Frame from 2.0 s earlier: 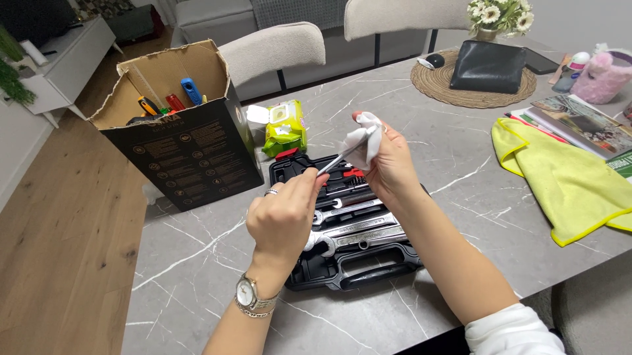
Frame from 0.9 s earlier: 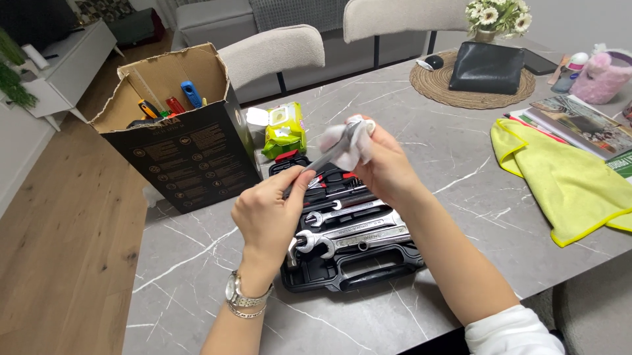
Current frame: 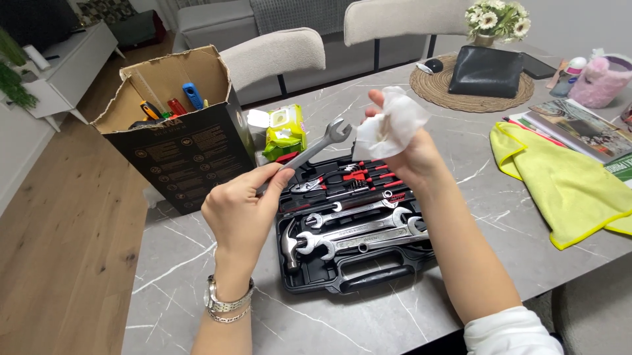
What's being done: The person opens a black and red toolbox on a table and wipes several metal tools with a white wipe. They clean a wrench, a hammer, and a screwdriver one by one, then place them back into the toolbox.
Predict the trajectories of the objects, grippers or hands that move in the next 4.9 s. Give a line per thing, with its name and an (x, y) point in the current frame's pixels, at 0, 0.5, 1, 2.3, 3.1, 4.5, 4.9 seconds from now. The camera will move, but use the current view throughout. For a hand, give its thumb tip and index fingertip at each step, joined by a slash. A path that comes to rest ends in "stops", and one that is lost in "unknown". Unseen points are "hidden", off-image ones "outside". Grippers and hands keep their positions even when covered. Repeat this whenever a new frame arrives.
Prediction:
large steel combination wrench: (288, 168) (302, 175) (299, 175) (307, 173) (308, 178) (289, 170) (285, 164)
white wipe: (391, 124) (360, 138) (340, 155) (345, 140) stops
left hand: (285, 170)/(280, 168) (302, 179)/(297, 177) (302, 177)/(295, 176) (310, 177)/(303, 173) (307, 178)/(312, 180) (290, 175)/(283, 173) (280, 169)/(276, 168)
right hand: (396, 107)/(374, 96) (358, 129)/(356, 124) (352, 135)/(349, 130) (361, 126)/(352, 130) (381, 124)/(354, 132) (366, 124)/(356, 122) (363, 122)/(357, 120)

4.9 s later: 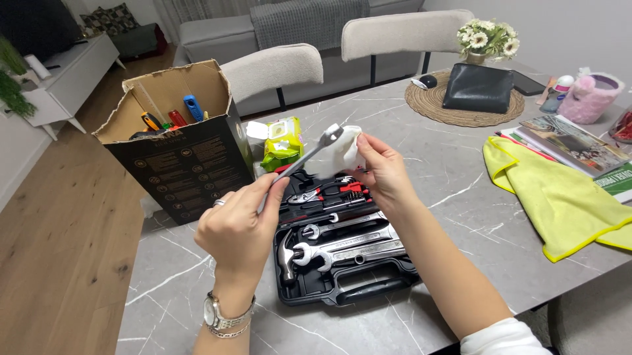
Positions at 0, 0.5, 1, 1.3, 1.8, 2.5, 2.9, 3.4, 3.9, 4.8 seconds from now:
large steel combination wrench: (282, 176) (298, 179) (287, 185) (289, 185) (290, 199) (286, 197) (294, 195) (293, 190) (286, 190) (279, 191)
white wipe: (342, 151) (330, 141) (329, 168) (328, 160) (344, 179) (346, 177) (354, 169) (347, 164) (339, 166) (355, 146)
left hand: (278, 180)/(274, 179) (296, 184)/(292, 182) (286, 187)/(282, 186) (290, 188)/(284, 185) (289, 197)/(292, 199) (287, 198)/(290, 200) (297, 196)/(299, 196) (296, 191)/(297, 192) (289, 188)/(290, 192) (282, 190)/(281, 192)
right hand: (359, 136)/(353, 133) (346, 148)/(339, 135) (345, 171)/(339, 162) (346, 153)/(339, 146) (349, 183)/(347, 171) (343, 183)/(344, 170) (367, 148)/(352, 155) (352, 157)/(345, 152) (352, 151)/(338, 152) (359, 138)/(352, 138)

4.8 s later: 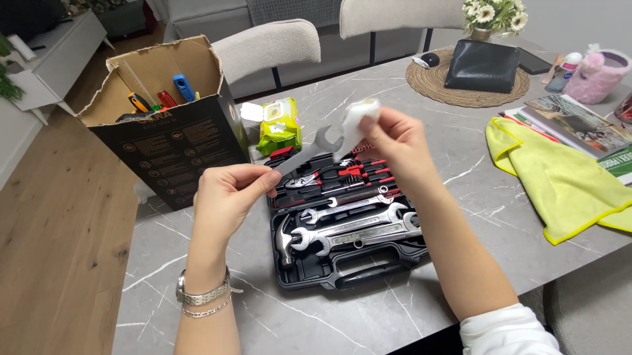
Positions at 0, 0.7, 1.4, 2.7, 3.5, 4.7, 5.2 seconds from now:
large steel combination wrench: (275, 173) (278, 176) (286, 166) (292, 166) (298, 171) (278, 164) (282, 169)
white wipe: (357, 125) (321, 151) (341, 137) (337, 140) (340, 146) (379, 99) (355, 114)
left hand: (279, 172)/(278, 174) (273, 177)/(270, 179) (281, 166)/(282, 163) (291, 170)/(287, 168) (299, 173)/(293, 170) (274, 167)/(267, 166) (280, 171)/(274, 170)
right hand: (361, 116)/(353, 116) (329, 160)/(319, 152) (340, 135)/(340, 131) (353, 128)/(333, 136) (357, 132)/(345, 139) (403, 95)/(386, 98) (398, 101)/(354, 106)

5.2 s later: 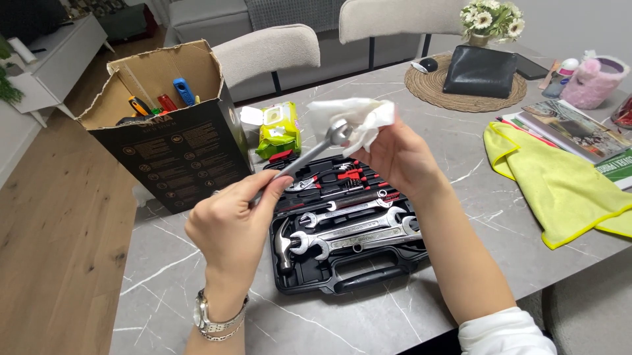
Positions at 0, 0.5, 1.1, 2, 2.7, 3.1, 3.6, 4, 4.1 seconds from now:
large steel combination wrench: (282, 175) (280, 173) (288, 181) (263, 170) (311, 176) (288, 181) (286, 189) (308, 188) (298, 186)
white wipe: (355, 120) (357, 126) (327, 157) (361, 119) (363, 129) (347, 140) (315, 178) (389, 114) (401, 113)
left hand: (280, 177)/(274, 176) (275, 176)/(269, 175) (287, 185)/(282, 186) (257, 177)/(250, 175) (316, 179)/(309, 176) (284, 182)/(282, 180) (285, 187)/(284, 187) (306, 192)/(302, 192) (295, 191)/(293, 192)
right hand: (397, 108)/(354, 112) (364, 127)/(351, 122) (319, 171)/(323, 160) (364, 116)/(357, 119) (367, 129)/(353, 129) (353, 144)/(349, 152) (319, 176)/(314, 166) (396, 105)/(385, 137) (406, 96)/(389, 131)

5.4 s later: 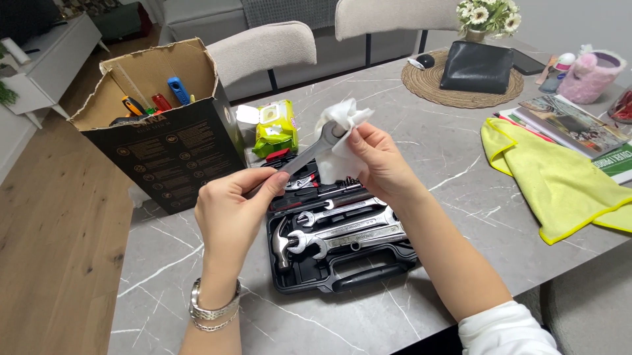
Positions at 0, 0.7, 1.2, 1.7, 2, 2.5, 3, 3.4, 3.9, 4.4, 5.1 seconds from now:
large steel combination wrench: (284, 173) (299, 178) (288, 176) (282, 177) (283, 178) (317, 175) (276, 176) (250, 173) (265, 183) (280, 186) (288, 169)
white wipe: (342, 138) (353, 138) (358, 136) (349, 146) (350, 148) (360, 125) (345, 158) (361, 136) (337, 147) (327, 175) (344, 139)
left hand: (285, 173)/(279, 173) (300, 177)/(305, 178) (290, 177)/(292, 174) (283, 179)/(285, 179) (286, 177)/(290, 178) (314, 171)/(321, 186) (279, 177)/(281, 175) (256, 175)/(256, 172) (267, 183)/(265, 184) (278, 187)/(276, 185) (288, 170)/(284, 171)
right hand: (350, 130)/(336, 128) (356, 141)/(348, 133) (360, 126)/(357, 134) (356, 129)/(338, 133) (351, 142)/(340, 132) (358, 131)/(348, 131) (340, 151)/(331, 152) (361, 127)/(345, 124) (333, 153)/(328, 144) (320, 164)/(329, 166) (355, 129)/(337, 147)

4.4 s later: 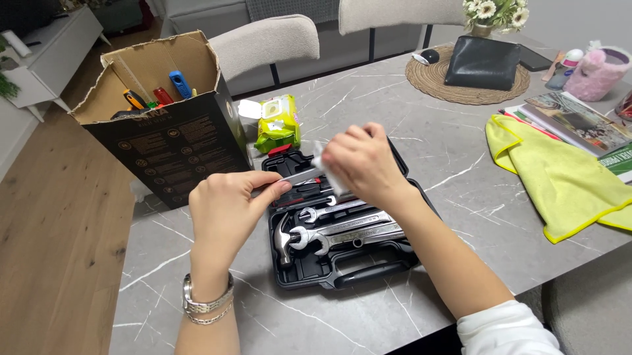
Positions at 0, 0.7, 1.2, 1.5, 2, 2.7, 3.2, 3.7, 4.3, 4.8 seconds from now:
large steel combination wrench: (282, 181) (290, 164) (301, 164) (304, 166) (299, 164) (206, 227) (198, 236) (201, 240) (205, 240) (208, 242)
white wipe: (330, 171) (347, 135) (339, 143) (315, 167) (353, 125) (386, 102) (377, 109) (379, 108) (393, 100) (410, 92)
left hand: (280, 182)/(278, 180) (291, 165)/(286, 166) (306, 165)/(303, 168) (303, 173)/(304, 171) (300, 168)/(293, 170) (209, 221)/(211, 231) (208, 234)/(201, 233) (208, 238)/(201, 238) (209, 243)/(201, 231) (343, 198)/(340, 187)
right hand: (323, 159)/(332, 161) (359, 124)/(340, 142) (353, 130)/(335, 135) (321, 151)/(311, 164) (367, 118)/(357, 139) (397, 90)/(382, 92) (384, 94)/(370, 100) (387, 93)/(373, 100) (404, 86)/(391, 88) (424, 79)/(406, 79)

